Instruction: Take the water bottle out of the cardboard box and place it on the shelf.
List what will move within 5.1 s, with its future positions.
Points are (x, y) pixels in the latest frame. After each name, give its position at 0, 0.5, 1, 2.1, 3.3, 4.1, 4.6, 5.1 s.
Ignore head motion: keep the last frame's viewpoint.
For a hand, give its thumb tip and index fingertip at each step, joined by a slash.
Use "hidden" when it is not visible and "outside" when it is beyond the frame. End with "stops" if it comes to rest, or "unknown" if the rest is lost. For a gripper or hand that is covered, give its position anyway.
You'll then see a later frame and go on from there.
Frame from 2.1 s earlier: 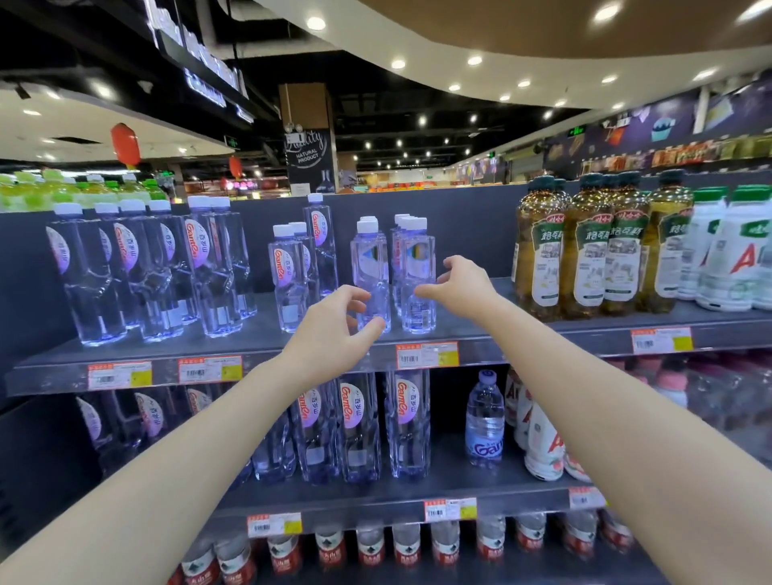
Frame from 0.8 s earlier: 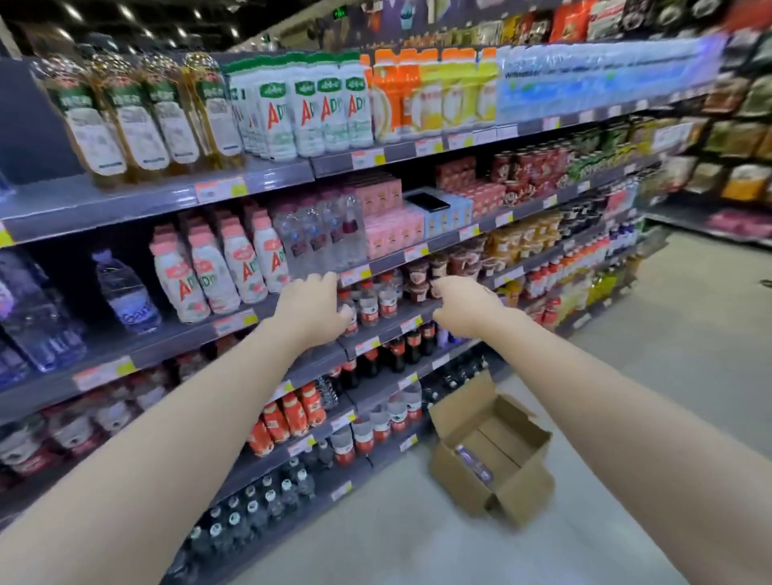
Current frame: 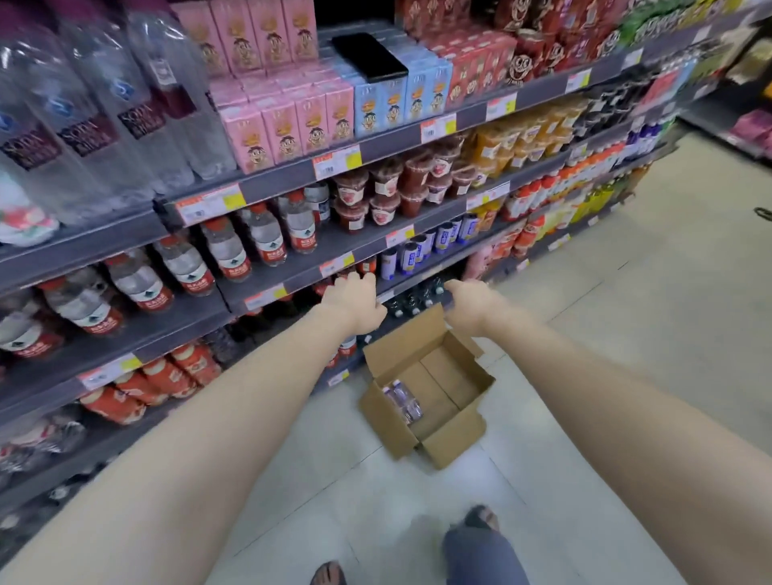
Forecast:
small clear water bottle with white cap: (407, 399) (407, 399) (407, 399) (414, 392) (452, 268) outside hidden hidden
small clear water bottle with white cap: (397, 405) (397, 405) (397, 405) (403, 410) (420, 294) outside hidden hidden
left hand: (381, 305)/(365, 284) (430, 307)/(407, 298) (426, 368)/(408, 365) (397, 397)/(384, 393) (434, 289)/(412, 277) outside unknown
right hand: (453, 310)/(447, 288) (466, 290)/(456, 287) (445, 345)/(445, 340) (407, 393)/(410, 383) (448, 273)/(438, 250) outside unknown

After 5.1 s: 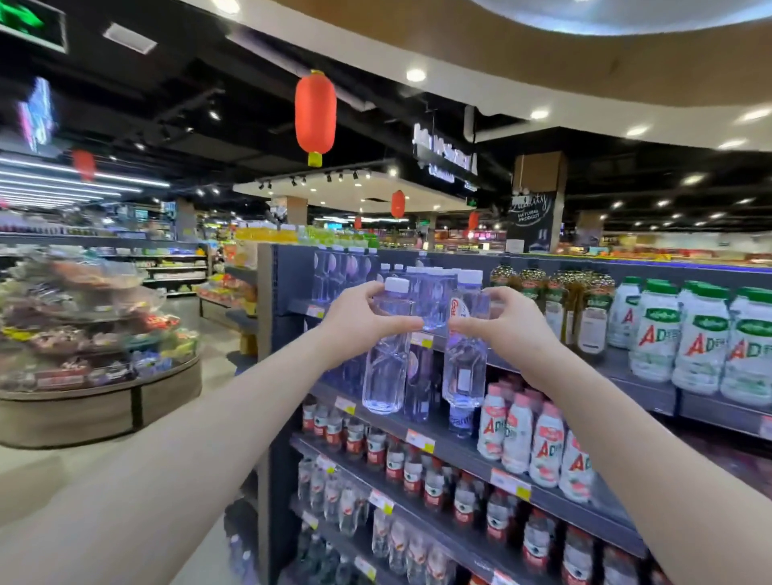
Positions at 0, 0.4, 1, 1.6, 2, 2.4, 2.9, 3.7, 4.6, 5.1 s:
small clear water bottle with white cap: (466, 340) (427, 314) (443, 295) (449, 299) (456, 303) (462, 303) (469, 300) (456, 295) stops
small clear water bottle with white cap: (388, 346) (368, 319) (393, 295) (394, 288) (403, 283) (407, 284) (404, 280) (416, 282) (449, 293) (459, 303)
left hand: (427, 316)/(382, 279) (384, 294)/(362, 272) (402, 281)/(394, 269) (400, 277)/(404, 268) (408, 271)/(410, 262) (412, 271)/(415, 262) (411, 269)/(410, 260) (421, 271)/(421, 263) (426, 257)/(427, 248) (414, 259)/(416, 252)
right hand: (449, 314)/(480, 287) (409, 297)/(439, 280) (432, 281)/(455, 267) (438, 290)/(458, 282) (447, 304)/(456, 288) (454, 303)/(461, 290) (462, 302)/(469, 289) (466, 284)/(471, 277) (440, 293)/(453, 279) (450, 302)/(463, 290)

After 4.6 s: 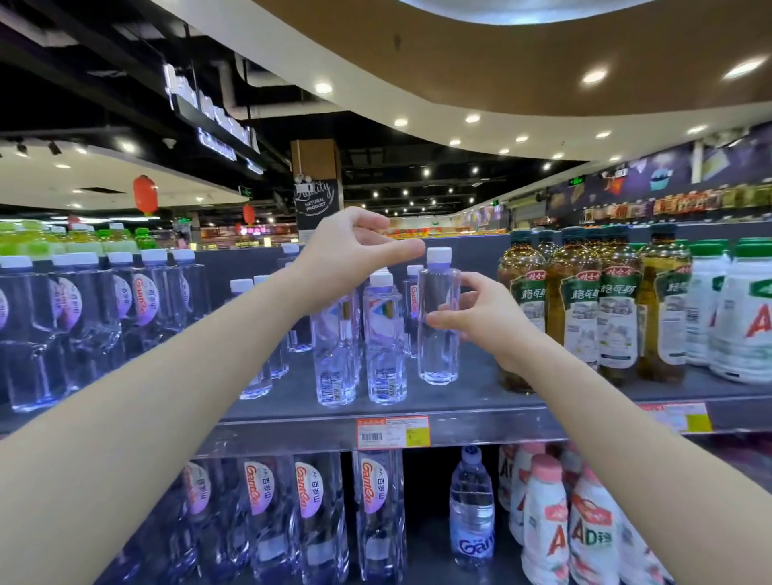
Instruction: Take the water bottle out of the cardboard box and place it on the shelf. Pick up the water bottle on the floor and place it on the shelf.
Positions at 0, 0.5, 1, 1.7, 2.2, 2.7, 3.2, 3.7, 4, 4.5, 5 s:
small clear water bottle with white cap: (439, 317) (420, 326) stops
left hand: (423, 245)/(391, 225) (370, 256)/(355, 239) (344, 269)/(330, 252) (337, 289)/(327, 264) (299, 374)/(296, 333) outside/(218, 575) unknown
right hand: (425, 322)/(437, 286) (409, 330)/(418, 301) (409, 323)/(416, 301) (413, 329)/(428, 310) (444, 374)/(441, 355) outside outside unknown

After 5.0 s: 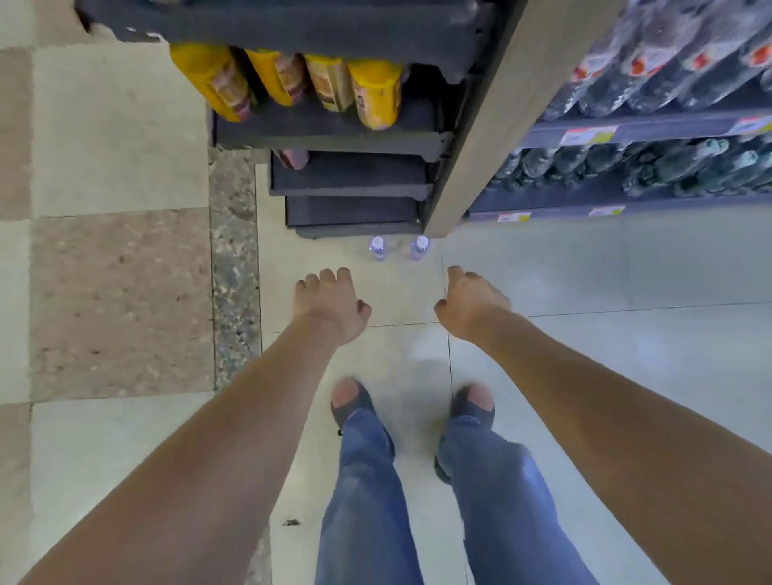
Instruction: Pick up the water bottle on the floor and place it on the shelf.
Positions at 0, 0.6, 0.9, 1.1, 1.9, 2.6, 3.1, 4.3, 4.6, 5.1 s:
small clear water bottle with white cap: (420, 247) (420, 247) (419, 246) (419, 248) (570, 219) hidden hidden hidden hidden hidden
small clear water bottle with white cap: (378, 247) (378, 247) (378, 245) (381, 248) (459, 196) hidden hidden hidden hidden hidden
left hand: (362, 302)/(337, 281) (374, 291)/(359, 272) (392, 262)/(373, 232) (389, 262)/(383, 243) (484, 228)/(471, 163) unknown
right hand: (448, 300)/(454, 283) (427, 268)/(438, 249) (409, 257)/(417, 241) (411, 258)/(417, 244) (560, 224)/(591, 192) unknown

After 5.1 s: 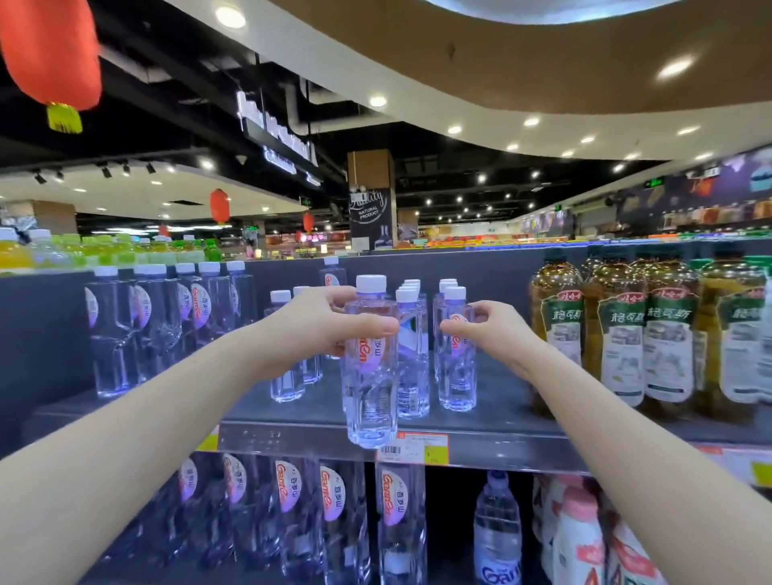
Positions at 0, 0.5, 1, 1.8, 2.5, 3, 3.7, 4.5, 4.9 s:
small clear water bottle with white cap: (372, 363) (370, 364) (383, 367) (443, 364) (454, 354) (449, 354) (441, 351) stops
left hand: (399, 326)/(373, 295) (394, 326)/(372, 293) (408, 334)/(397, 309) (476, 335)/(454, 320) (402, 352)/(388, 345) (417, 369)/(383, 345) (420, 367)/(384, 389) (394, 376)/(398, 388) (394, 396)/(405, 390)
right hand: (437, 326)/(456, 317) (436, 347)/(450, 317) (438, 337)/(479, 319) (431, 367)/(441, 331) (442, 354)/(453, 333) (443, 351)/(444, 331) (417, 350)/(426, 346) (401, 360)/(425, 338) (385, 352)/(416, 357)

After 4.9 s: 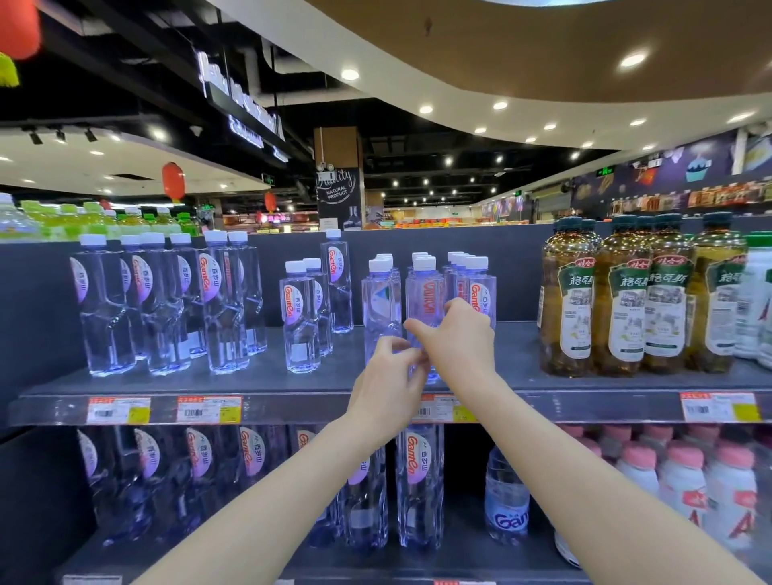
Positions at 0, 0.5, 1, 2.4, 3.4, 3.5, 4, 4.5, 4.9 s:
left hand: (425, 360)/(432, 355) (411, 358)/(413, 336) (414, 341)/(405, 335) (424, 337)/(413, 340) (402, 344)/(368, 323) (400, 345)/(370, 324) (404, 347)/(369, 321) (386, 348)/(365, 323) (395, 343)/(370, 322)
right hand: (413, 318)/(443, 322) (418, 321)/(442, 320) (425, 325)/(436, 323) (433, 335)/(441, 333) (382, 279)/(380, 248) (383, 281)/(381, 251) (378, 281)/(375, 252) (377, 286)/(370, 250) (368, 287)/(371, 250)

